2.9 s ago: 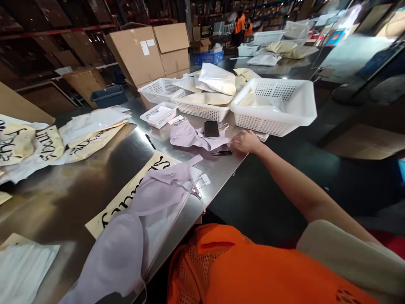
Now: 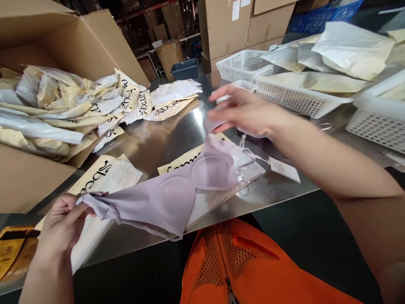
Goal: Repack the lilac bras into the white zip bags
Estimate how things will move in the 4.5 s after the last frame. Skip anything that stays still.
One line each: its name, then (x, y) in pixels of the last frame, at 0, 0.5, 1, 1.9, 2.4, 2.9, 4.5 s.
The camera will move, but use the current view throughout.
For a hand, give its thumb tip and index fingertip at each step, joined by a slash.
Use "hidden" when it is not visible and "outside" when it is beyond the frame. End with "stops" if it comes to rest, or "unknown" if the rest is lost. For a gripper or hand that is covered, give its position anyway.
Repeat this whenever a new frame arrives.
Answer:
lilac bra: (187, 182) (190, 187) (200, 182) (280, 223) (245, 232) hidden hidden
white zip bag with cream printed header: (212, 187) (212, 187) (212, 187) (220, 185) (217, 194) (237, 188) (200, 233)
left hand: (93, 197)/(76, 209) (185, 148)/(185, 141) (182, 163)/(184, 161) (209, 196)/(205, 206) (221, 212)/(210, 224) (222, 212)/(218, 217) (131, 215)/(135, 237)
right hand: (214, 110)/(212, 98) (202, 209)/(197, 201) (201, 163)/(196, 166) (272, 241)/(258, 231) (229, 188)/(227, 192) (221, 175)/(218, 188) unknown

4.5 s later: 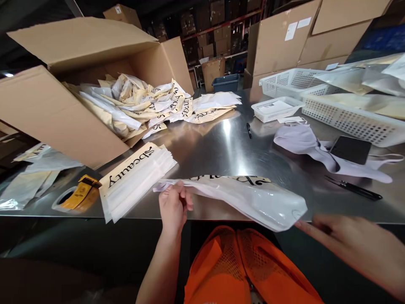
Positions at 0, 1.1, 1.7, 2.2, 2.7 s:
white zip bag with cream printed header: (237, 198) (241, 226) (246, 231) (249, 237) (255, 236)
left hand: (181, 180)/(180, 196) (189, 198)/(195, 212) (194, 199)/(190, 209) (187, 196)/(190, 209) (191, 200)/(191, 214)

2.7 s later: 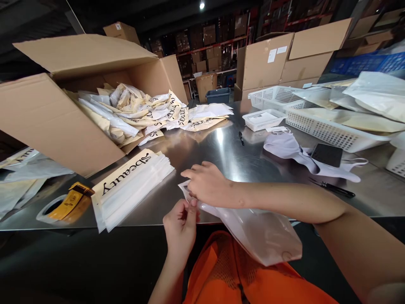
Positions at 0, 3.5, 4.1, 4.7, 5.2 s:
white zip bag with cream printed header: (253, 230) (382, 97) stops
white zip bag holding a brown bra: (208, 117) (208, 117) (208, 117) (218, 142) (231, 174)
left hand: (194, 200)/(193, 215) (200, 195)/(195, 183) (203, 130)/(203, 134) unknown
right hand: (194, 187)/(197, 192) (287, 146)/(285, 135) (255, 197)/(251, 184) (253, 197)/(251, 182) (255, 187)/(253, 180)

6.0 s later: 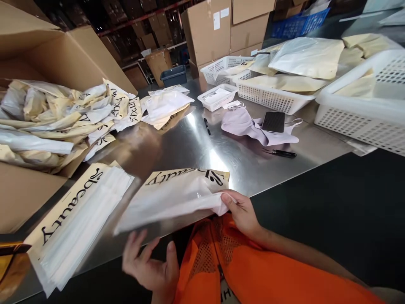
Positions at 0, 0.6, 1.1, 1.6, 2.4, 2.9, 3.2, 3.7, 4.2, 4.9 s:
white zip bag holding a brown bra: (177, 198) (206, 160) (201, 181) (189, 190) (189, 189) (192, 186) (194, 170) (205, 184) (208, 185) (225, 182)
left hand: (166, 234)/(154, 234) (193, 172)/(182, 158) (209, 205)/(214, 192) (228, 221)/(232, 236) (141, 244)/(141, 255) (196, 210)/(199, 212) (163, 170)/(152, 184) (179, 177)/(169, 186) (197, 238)/(199, 225) (239, 249)/(238, 247)
right hand: (223, 195)/(217, 198) (215, 203)/(207, 202) (226, 238)/(225, 250) (235, 191)/(244, 196) (247, 166)/(249, 177) (222, 177)/(234, 166) (232, 167)/(238, 153) (191, 189)/(178, 185) (245, 168)/(241, 168) (269, 180)/(267, 201)

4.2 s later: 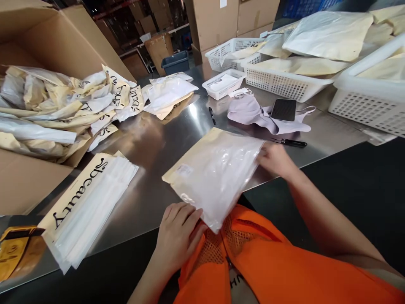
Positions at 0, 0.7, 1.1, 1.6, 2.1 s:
white zip bag holding a brown bra: (215, 173) (232, 173) (231, 173) (211, 165) (216, 158)
left hand: (204, 223)/(205, 211) (245, 234)/(244, 233) (251, 228)/(253, 233) (160, 196)/(170, 203) (219, 197)/(228, 212)
right hand: (253, 157)/(248, 157) (278, 169)/(275, 190) (274, 177)/(267, 202) (263, 159)/(265, 170) (265, 171)/(267, 178)

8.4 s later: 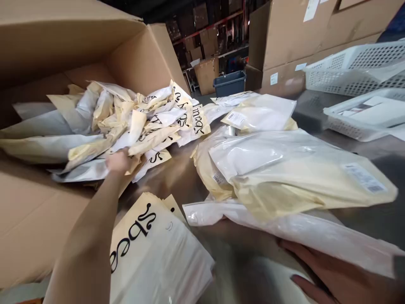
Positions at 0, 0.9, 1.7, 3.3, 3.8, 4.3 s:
filled white and cream zip bag with barcode: (304, 173) (304, 173) (375, 290) hidden hidden outside
left hand: (136, 156)/(130, 154) outside/(363, 286) unknown

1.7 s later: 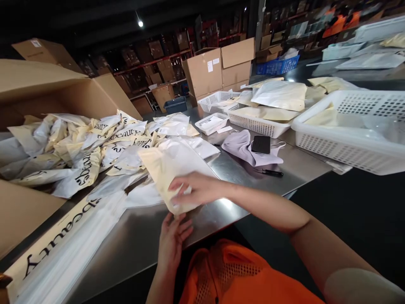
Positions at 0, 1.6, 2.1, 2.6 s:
filled white and cream zip bag with barcode: (174, 173) (151, 226) (167, 215) (174, 205)
left hand: (178, 214)/(173, 210) (191, 238)/(196, 259) unknown
right hand: (175, 196)/(173, 186) (193, 239)/(198, 251) (222, 198)/(220, 204) (204, 214)/(207, 201)

